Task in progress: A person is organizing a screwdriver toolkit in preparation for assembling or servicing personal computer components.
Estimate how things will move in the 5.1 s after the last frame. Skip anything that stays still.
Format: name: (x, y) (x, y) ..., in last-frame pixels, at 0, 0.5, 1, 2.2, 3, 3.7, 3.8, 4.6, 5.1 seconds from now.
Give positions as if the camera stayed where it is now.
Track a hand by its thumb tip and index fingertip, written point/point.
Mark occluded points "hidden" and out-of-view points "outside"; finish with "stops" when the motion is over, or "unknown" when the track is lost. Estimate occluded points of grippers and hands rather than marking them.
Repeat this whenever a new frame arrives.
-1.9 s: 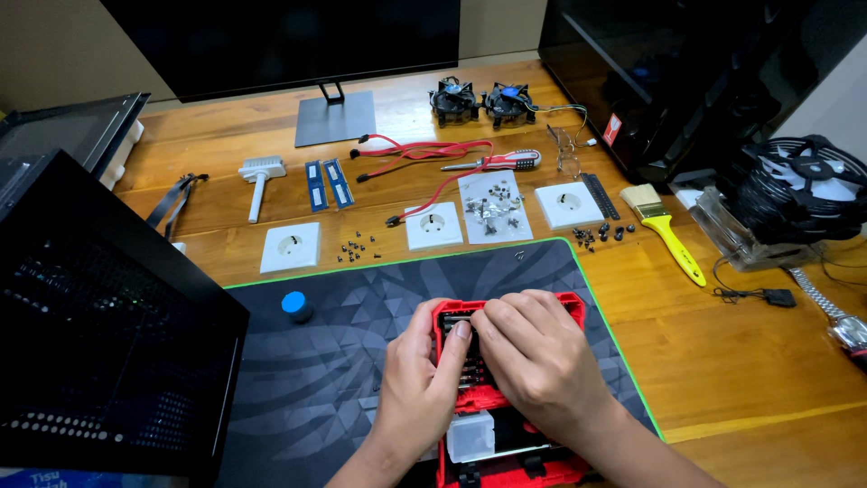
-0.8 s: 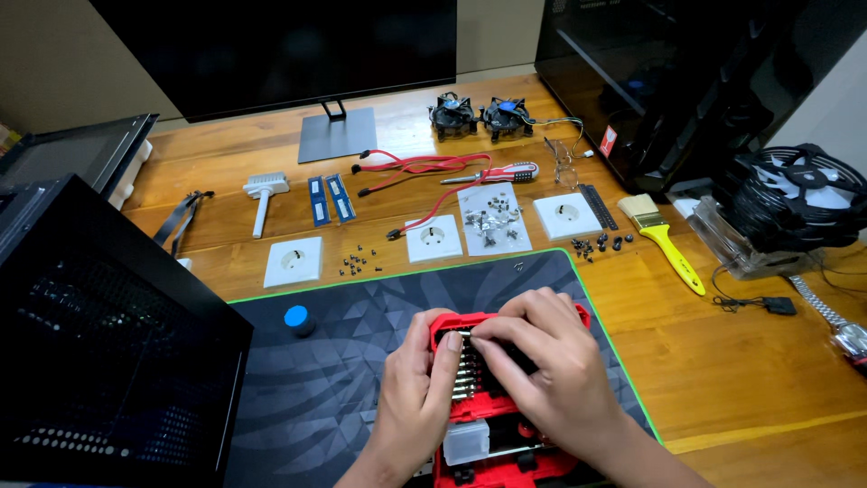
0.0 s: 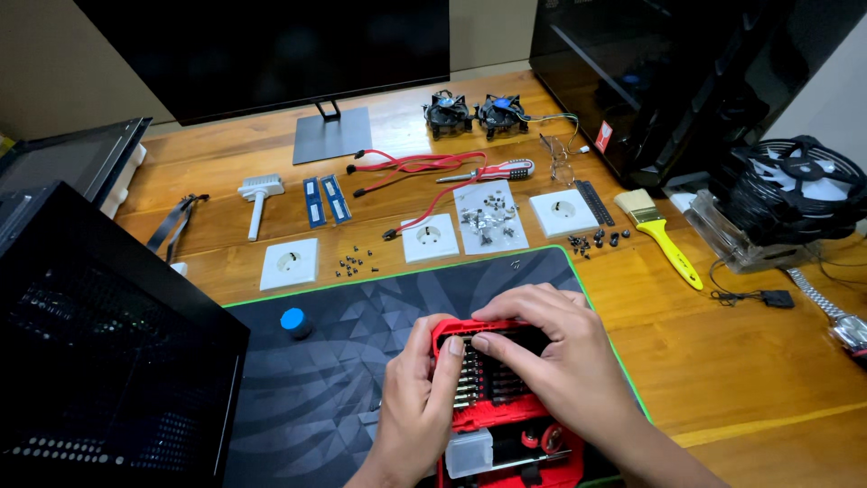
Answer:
left hand: (455, 339)/(469, 338) (449, 337)/(464, 336) (441, 332)/(456, 328) (466, 363)/(461, 338) (462, 359)/(456, 335) stops
right hand: (474, 339)/(475, 326) (479, 337)/(479, 320) (475, 335)/(480, 332) (481, 349)/(467, 343) (473, 345)/(465, 340) (463, 353)/(467, 347) (462, 352)/(467, 347) (464, 344)/(468, 338) (466, 340)/(468, 343)

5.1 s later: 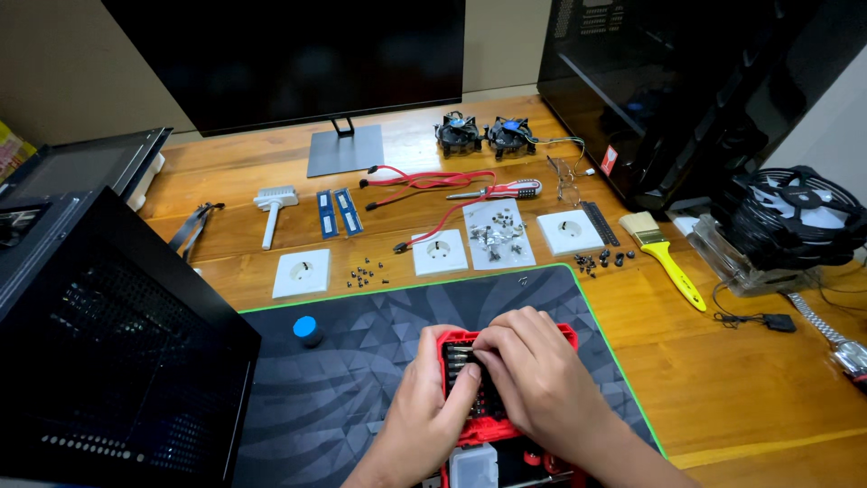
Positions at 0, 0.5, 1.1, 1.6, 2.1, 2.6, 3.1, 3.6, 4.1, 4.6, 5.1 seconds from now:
right hand: (482, 350)/(482, 353) (481, 349)/(483, 349) (486, 346)/(487, 350) (486, 345)/(489, 352) (483, 347)/(485, 351) (488, 349)/(483, 350) (485, 350)/(480, 349) (483, 348)/(480, 354) (487, 343)/(483, 348) (499, 348)/(490, 351) (495, 356)/(490, 359)

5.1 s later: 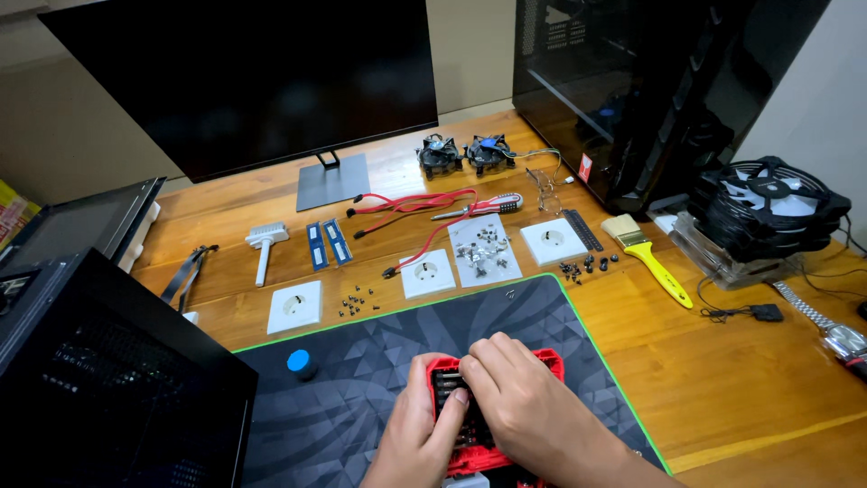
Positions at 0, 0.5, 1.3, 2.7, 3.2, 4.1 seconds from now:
left hand: (459, 389)/(460, 372) (456, 389)/(455, 373) (441, 371)/(454, 374) (456, 379)/(465, 383) (466, 389)/(468, 370) (461, 386)/(460, 367)
right hand: (472, 377)/(469, 380) (467, 372)/(463, 379) (462, 372)/(464, 373) (472, 375)/(459, 370) (481, 379)/(467, 367) (473, 371)/(458, 359)

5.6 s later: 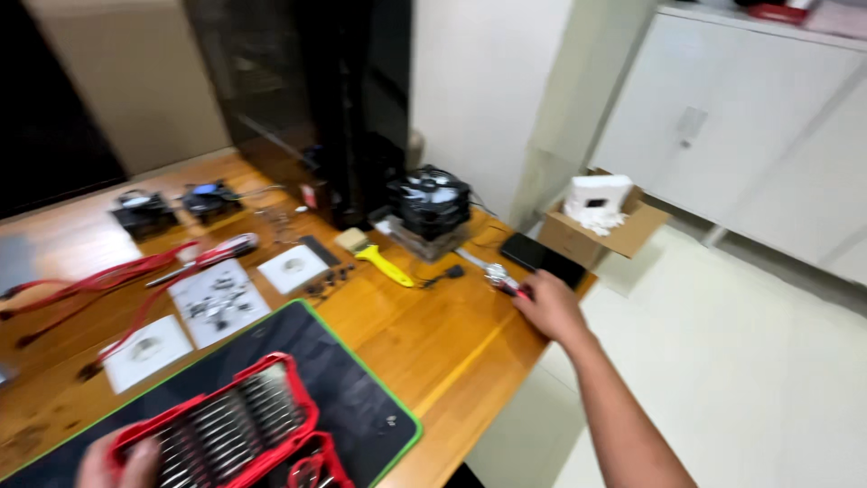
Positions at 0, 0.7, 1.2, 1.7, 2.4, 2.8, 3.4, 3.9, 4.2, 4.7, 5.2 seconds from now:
red screwdriver bit case: (244, 461) hidden hidden (239, 451) (233, 478) outside outside outside outside outside (210, 481)
red and black screwdriver handle: (526, 294) (523, 298) (521, 281) (465, 252) (211, 324) (138, 410) (113, 454) (141, 442) (141, 449) (142, 446) (232, 299)
right hand: (516, 301)/(523, 297) (510, 299)/(517, 293) (512, 275)/(516, 262) (468, 245)/(452, 248) (236, 321)/(228, 324) (153, 428)/(162, 412) (134, 470)/(136, 438) (150, 458)/(158, 438) (145, 463)/(152, 445) (140, 456)/(144, 445) (248, 291)/(242, 301)

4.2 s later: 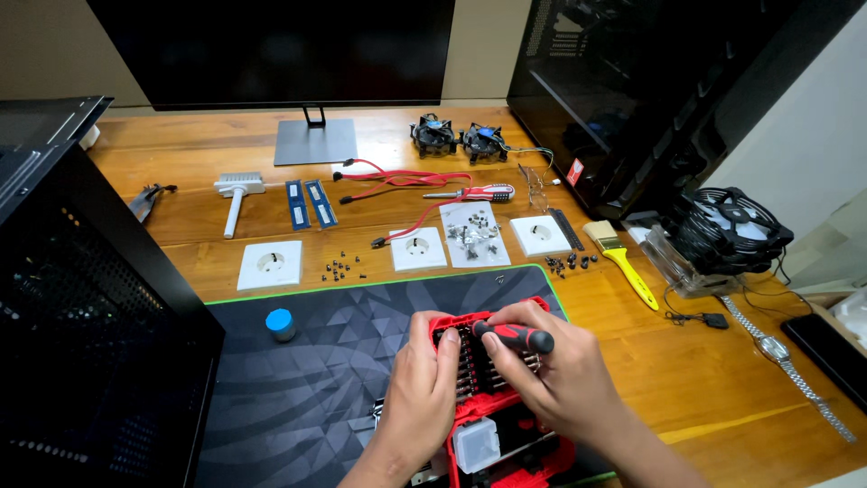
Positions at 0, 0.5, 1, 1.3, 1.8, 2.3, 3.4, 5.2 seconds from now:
red screwdriver bit case: (497, 400) (496, 397) (497, 384) (495, 388) (494, 389) (499, 391) (514, 342) (371, 318)
red and black screwdriver handle: (511, 335) (513, 334) (622, 249) (619, 242) (547, 304) (545, 319) stops
left hand: (449, 331)/(455, 331) (446, 330)/(453, 329) (431, 317)/(442, 317) (434, 316)/(445, 318) (433, 320)/(446, 322) (453, 331)/(451, 319) (403, 306)/(453, 291) (280, 291)/(322, 283)
right hand: (490, 345)/(490, 332) (491, 337)/(486, 329) (618, 244)/(601, 250) (623, 229)/(610, 220) (543, 305)/(549, 301) (555, 273)/(559, 282) (554, 278)/(529, 283) (552, 283)/(515, 284)

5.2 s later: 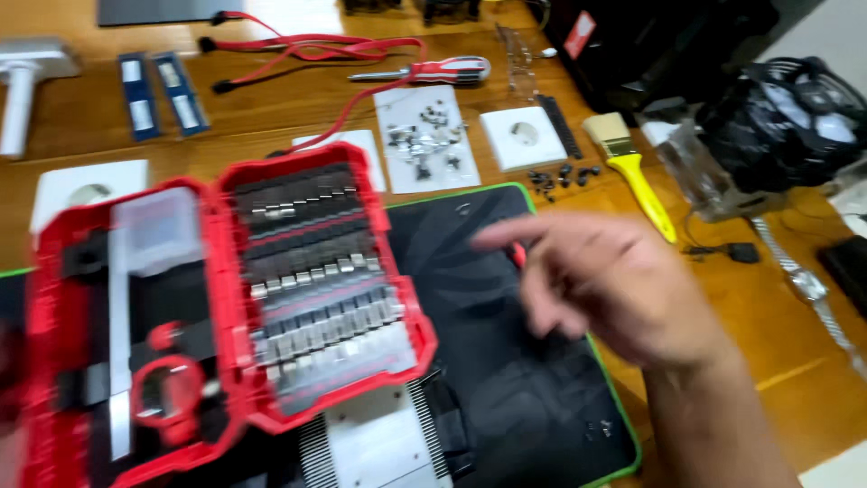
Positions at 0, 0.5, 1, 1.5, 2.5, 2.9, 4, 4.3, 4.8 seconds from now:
red screwdriver bit case: (228, 312) (244, 307) (257, 302) (268, 299) (314, 308) (320, 312) stops
red and black screwdriver handle: (519, 258) (519, 258) (563, 231) (560, 235) (552, 243) stops
right hand: (539, 259)/(472, 249) (563, 191)/(558, 204) (548, 246)/(556, 227) (546, 224)/(569, 213) (453, 324)/(429, 285) (456, 326)/(434, 292) (448, 319)/(427, 290) (446, 319)/(423, 293) (441, 320)/(421, 295)

